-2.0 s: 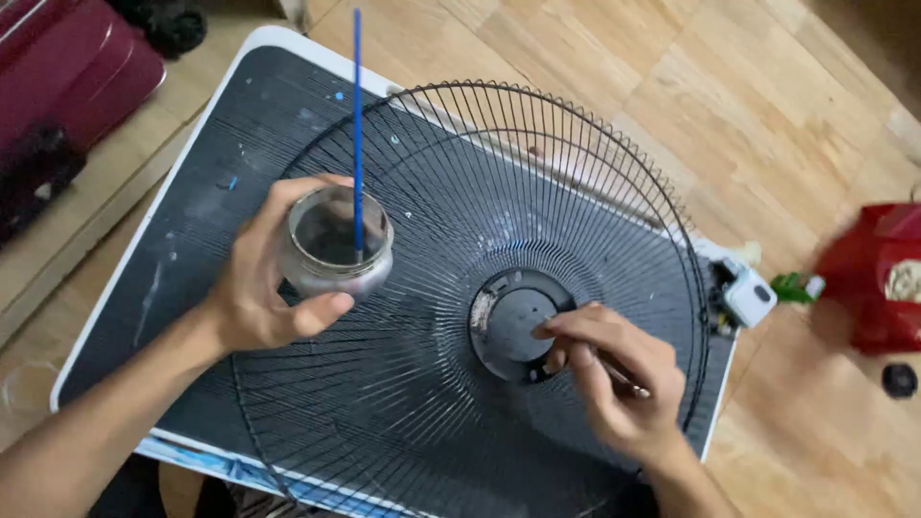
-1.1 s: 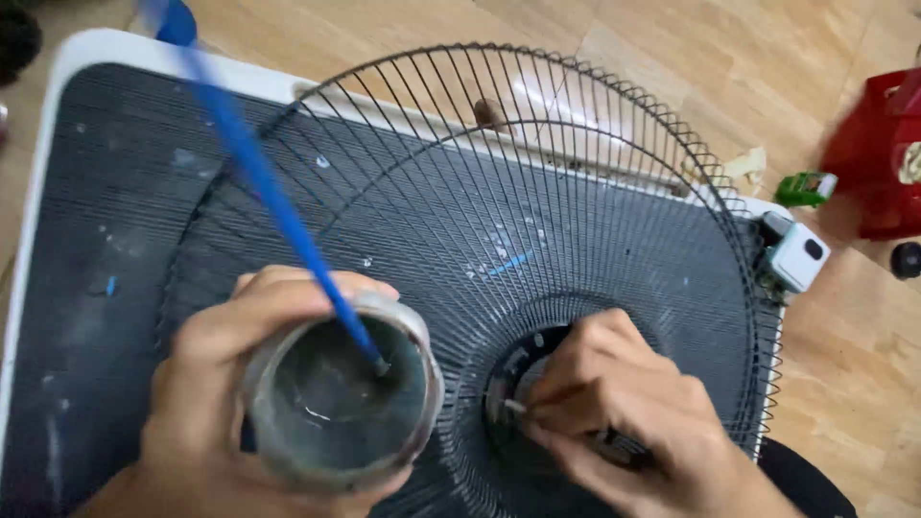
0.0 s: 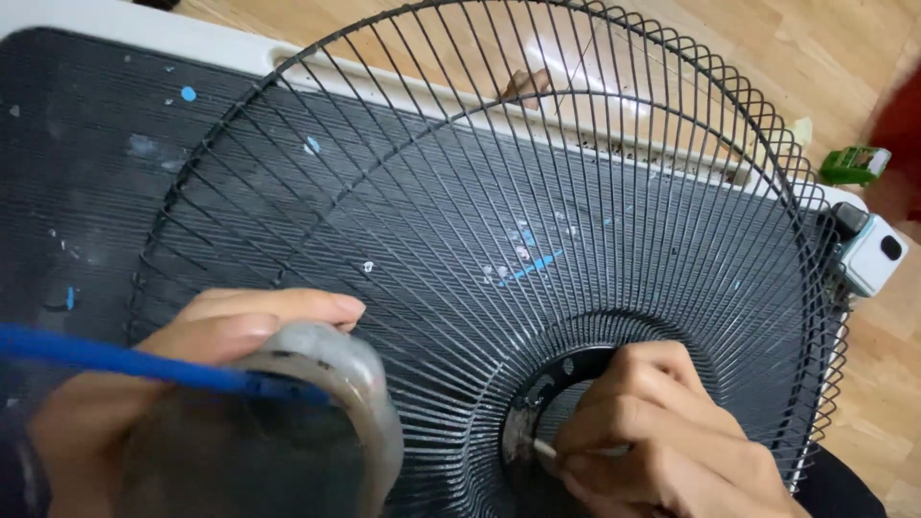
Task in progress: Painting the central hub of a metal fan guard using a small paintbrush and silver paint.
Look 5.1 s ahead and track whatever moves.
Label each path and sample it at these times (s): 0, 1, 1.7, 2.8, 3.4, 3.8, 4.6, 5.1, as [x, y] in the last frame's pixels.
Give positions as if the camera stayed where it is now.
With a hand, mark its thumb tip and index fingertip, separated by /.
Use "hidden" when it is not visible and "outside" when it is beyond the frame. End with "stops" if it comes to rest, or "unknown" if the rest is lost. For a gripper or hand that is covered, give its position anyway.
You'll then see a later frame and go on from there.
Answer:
blue paintbrush: [151, 367] [130, 299] [126, 299] [122, 291] [119, 287] [110, 275] [111, 265] [114, 266]
thin metal scraper tool: [590, 466] [592, 478] [586, 486] [589, 473] [591, 473] [594, 473] [602, 474] [597, 483]
left hand: [256, 446]/[264, 319] outside/[258, 312] [366, 498]/[270, 310] [358, 516]/[263, 310] outside/[276, 317] [354, 507]/[254, 315] [364, 487]/[205, 323] [364, 496]/[205, 328]
right hand: [546, 474]/[571, 485] [547, 472]/[583, 491] [544, 477]/[575, 504] [537, 457]/[573, 487] [535, 478]/[572, 491] [539, 463]/[579, 482] [547, 450]/[578, 478] [537, 467]/[567, 492]

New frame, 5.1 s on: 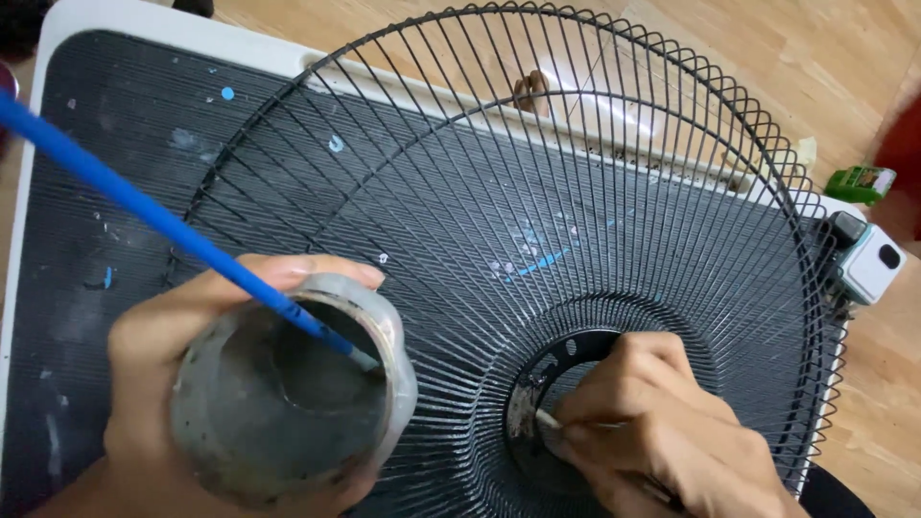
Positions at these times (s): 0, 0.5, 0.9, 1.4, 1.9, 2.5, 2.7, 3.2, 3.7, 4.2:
blue paintbrush: [183, 235] [183, 244] [180, 251] [174, 255] [173, 241] [179, 235] [179, 245] [182, 226] [183, 238] [180, 238]
thin metal scraper tool: [604, 458] [604, 458] [600, 466] [600, 463] [599, 458] [604, 464] [603, 465] [601, 469] [607, 483] [609, 485]
left hand: [386, 462]/[258, 290] [388, 461]/[265, 281] [384, 469]/[268, 290] [379, 476]/[252, 295] [380, 463]/[256, 293] [390, 459]/[262, 286] [392, 450]/[255, 292] [392, 444]/[265, 279] [389, 454]/[271, 286] [389, 456]/[266, 282]
right hand: [547, 443]/[576, 464] [549, 446]/[582, 471] [553, 445]/[573, 468] [552, 441]/[580, 474] [549, 439]/[589, 470] [554, 446]/[589, 481] [553, 441]/[597, 479] [557, 448]/[574, 478] [555, 477]/[581, 511] [559, 486]/outside

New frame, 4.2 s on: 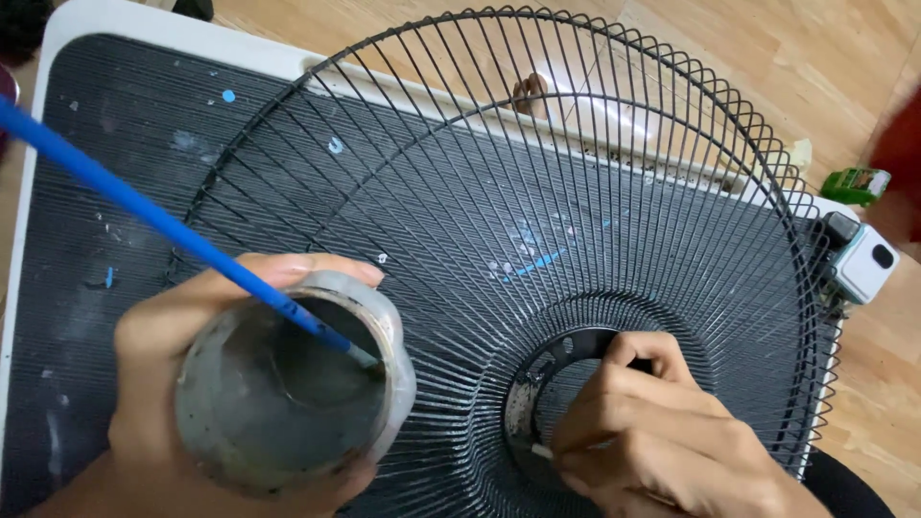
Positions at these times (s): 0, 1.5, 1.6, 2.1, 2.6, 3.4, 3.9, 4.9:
small glass jar: [295, 386] [310, 338] [301, 335] [342, 403] [331, 438] [331, 448] [330, 450] [309, 437]
blue paintbrush: [183, 237] [200, 127] [199, 129] [381, 230] outside outside outside [586, 504]
thin metal scraper tool: [602, 475] [735, 364] hidden hidden hidden hidden hidden hidden
left hand: [388, 449]/[266, 279] [364, 420]/[277, 241] [358, 416]/[275, 238] [389, 468]/[346, 310] [385, 499]/[346, 349] outside/[334, 334] outside/[331, 333] [383, 472]/[316, 325]
right hand: [553, 476]/[587, 511] [671, 359]/[701, 306] [675, 361]/[705, 293] outside/[572, 301] outside outside outside outside/[604, 515]

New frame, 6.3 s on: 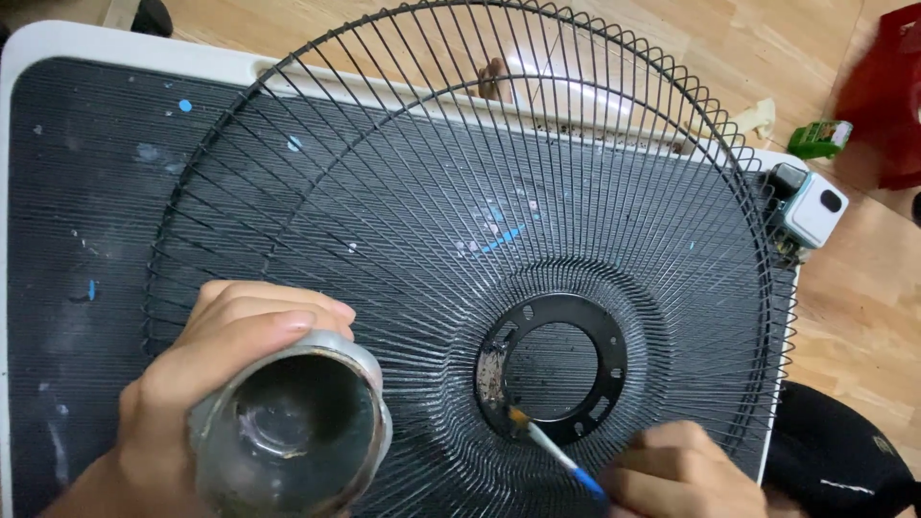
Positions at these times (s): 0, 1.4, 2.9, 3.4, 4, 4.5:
small glass jar: [291, 429] [318, 392] stops
blue paintbrush: [578, 473] [906, 331] [766, 382] [822, 424] [730, 379] [755, 437]
left hand: [373, 466]/[287, 327] [376, 444]/[301, 306] [373, 440]/[305, 300] [373, 440]/[300, 302] [375, 444]/[311, 298] [378, 448]/[307, 298]
right hand: [593, 499]/[601, 489] [838, 290]/[825, 310] [677, 331]/[666, 343] [731, 363]/[709, 375] [643, 344]/[645, 353] [669, 376]/[660, 394]

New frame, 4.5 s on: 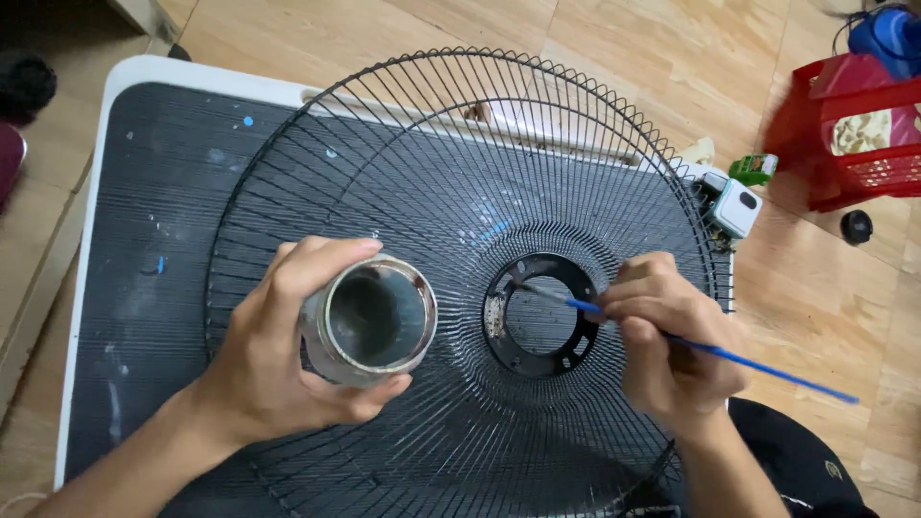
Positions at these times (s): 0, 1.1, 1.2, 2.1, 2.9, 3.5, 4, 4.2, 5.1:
small glass jar: [370, 319] [367, 337] [363, 333] [360, 323] [353, 327] [353, 326] [355, 324] [360, 325] [369, 319]
blue paintbrush: [684, 342] [483, 339] [468, 333] [686, 440] [707, 448] [713, 447] [719, 440] [760, 394] [756, 374]
left hand: [406, 375]/[364, 243] [409, 382]/[374, 270] [408, 379]/[369, 267] [403, 374]/[348, 255] [398, 385]/[345, 261] [400, 382]/[338, 257] [401, 378]/[345, 256] [403, 372]/[337, 254] [404, 364]/[345, 254]
right hand: [623, 309]/[617, 321] [390, 339]/[428, 338] [397, 341]/[419, 330] [629, 417]/[621, 419] [653, 425]/[634, 427] [665, 429]/[647, 419] [672, 414]/[653, 418] [768, 401]/[719, 403] [700, 336]/[693, 335]

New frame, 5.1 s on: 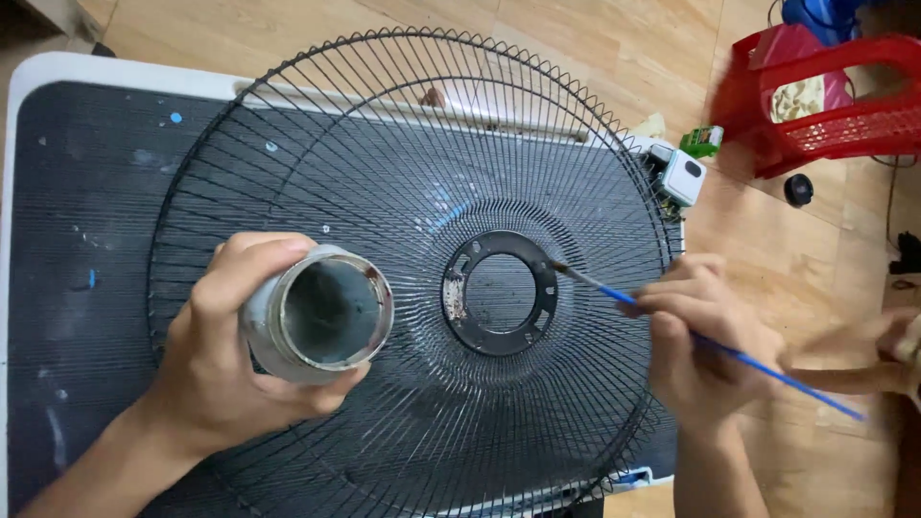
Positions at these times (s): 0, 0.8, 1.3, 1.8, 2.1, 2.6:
blue paintbrush: [705, 341] [656, 352] [646, 338] [671, 358] [659, 385] [646, 408]
right hand: [653, 308]/[646, 308] [603, 323]/[602, 318] [592, 308]/[591, 303] [629, 322]/[624, 319] [614, 348]/[610, 342] [604, 370]/[603, 364]

